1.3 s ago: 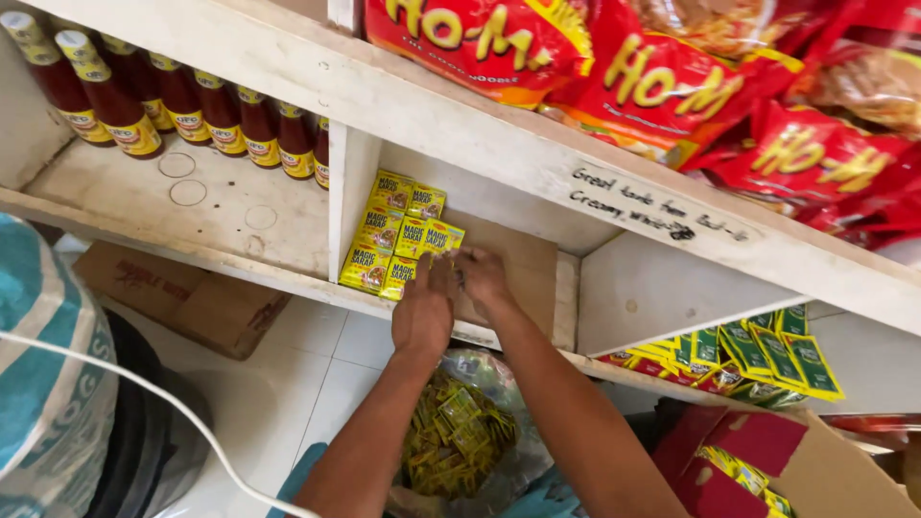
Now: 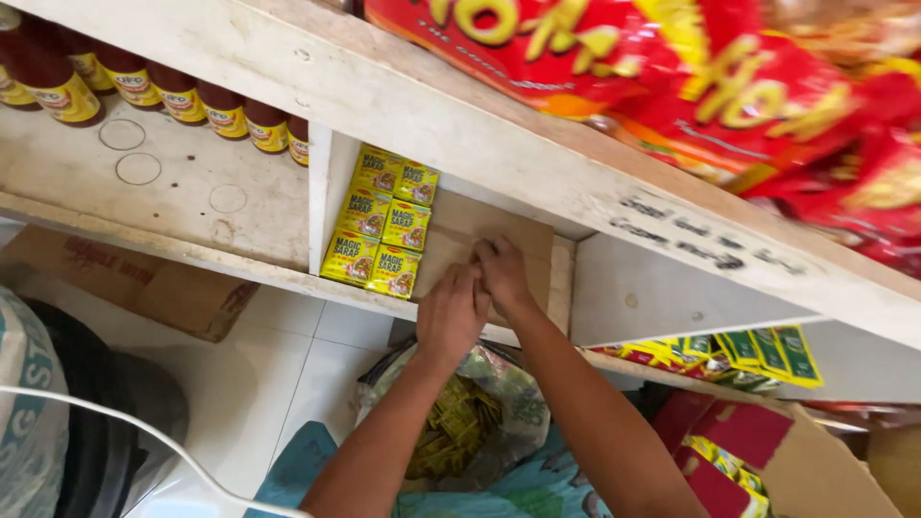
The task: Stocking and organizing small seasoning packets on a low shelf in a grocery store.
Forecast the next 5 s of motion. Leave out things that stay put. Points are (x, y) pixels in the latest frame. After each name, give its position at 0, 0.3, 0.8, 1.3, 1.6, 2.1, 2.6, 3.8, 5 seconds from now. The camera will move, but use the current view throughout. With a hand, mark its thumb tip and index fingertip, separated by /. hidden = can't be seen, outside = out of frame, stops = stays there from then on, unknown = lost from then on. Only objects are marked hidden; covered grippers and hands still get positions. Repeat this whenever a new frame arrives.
yellow Magic Sarap seasoning packet: hidden hidden hidden hidden hidden hidden hidden (471, 427) (448, 406)
left hand: (481, 290)/(477, 283) (520, 365)/(512, 364) (453, 485)/(440, 476) (450, 435)/(439, 429) (441, 393)/(436, 394) (434, 385)/(433, 367) (431, 380)/(424, 380) (460, 417)/(460, 438) (440, 402)/(437, 426)
right hand: (479, 245)/(476, 256) (509, 338)/(503, 331) (451, 452)/(454, 445) (455, 433)/(460, 419) (450, 399)/(454, 384) (445, 369)/(451, 367) (435, 358)/(448, 364) (483, 410)/(479, 418) (461, 416)/(458, 413)

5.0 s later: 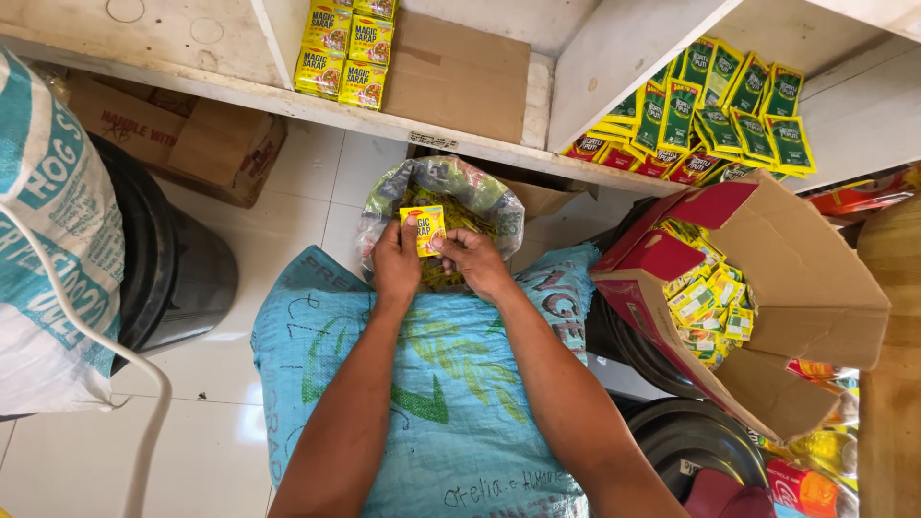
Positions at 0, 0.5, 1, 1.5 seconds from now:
yellow Magic Sarap seasoning packet: (423, 230) (436, 215) (408, 155) (390, 78)
left hand: (411, 219)/(414, 244) (411, 229)/(415, 231) (386, 178)/(381, 163) (378, 115)/(368, 88)
right hand: (437, 241)/(437, 243) (456, 221)/(454, 223) (429, 162)/(430, 164) (410, 87)/(411, 93)

